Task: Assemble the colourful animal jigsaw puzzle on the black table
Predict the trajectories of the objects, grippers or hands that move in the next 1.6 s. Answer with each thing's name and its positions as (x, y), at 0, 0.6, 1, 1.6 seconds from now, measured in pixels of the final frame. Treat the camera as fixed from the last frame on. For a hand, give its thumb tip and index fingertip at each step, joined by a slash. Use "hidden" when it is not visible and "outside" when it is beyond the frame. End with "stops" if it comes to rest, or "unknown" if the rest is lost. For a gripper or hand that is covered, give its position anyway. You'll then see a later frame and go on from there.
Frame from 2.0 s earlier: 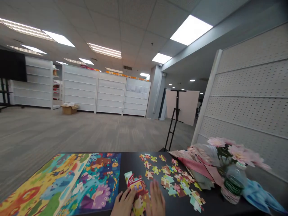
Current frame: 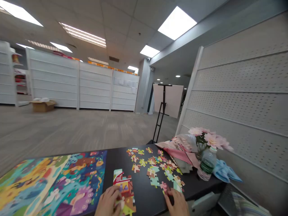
pink jigsaw piece: (164, 187) (148, 197) (124, 210) (124, 210)
right hand: (166, 195)/(167, 195) (143, 202)/(144, 198) (123, 207)/(124, 213) (124, 204)/(128, 213)

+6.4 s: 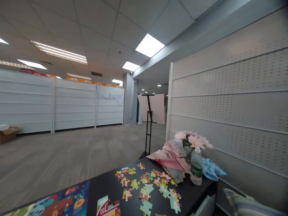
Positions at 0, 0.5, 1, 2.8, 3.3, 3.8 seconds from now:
teal green jigsaw piece: hidden hidden hidden (147, 175) (123, 212) hidden

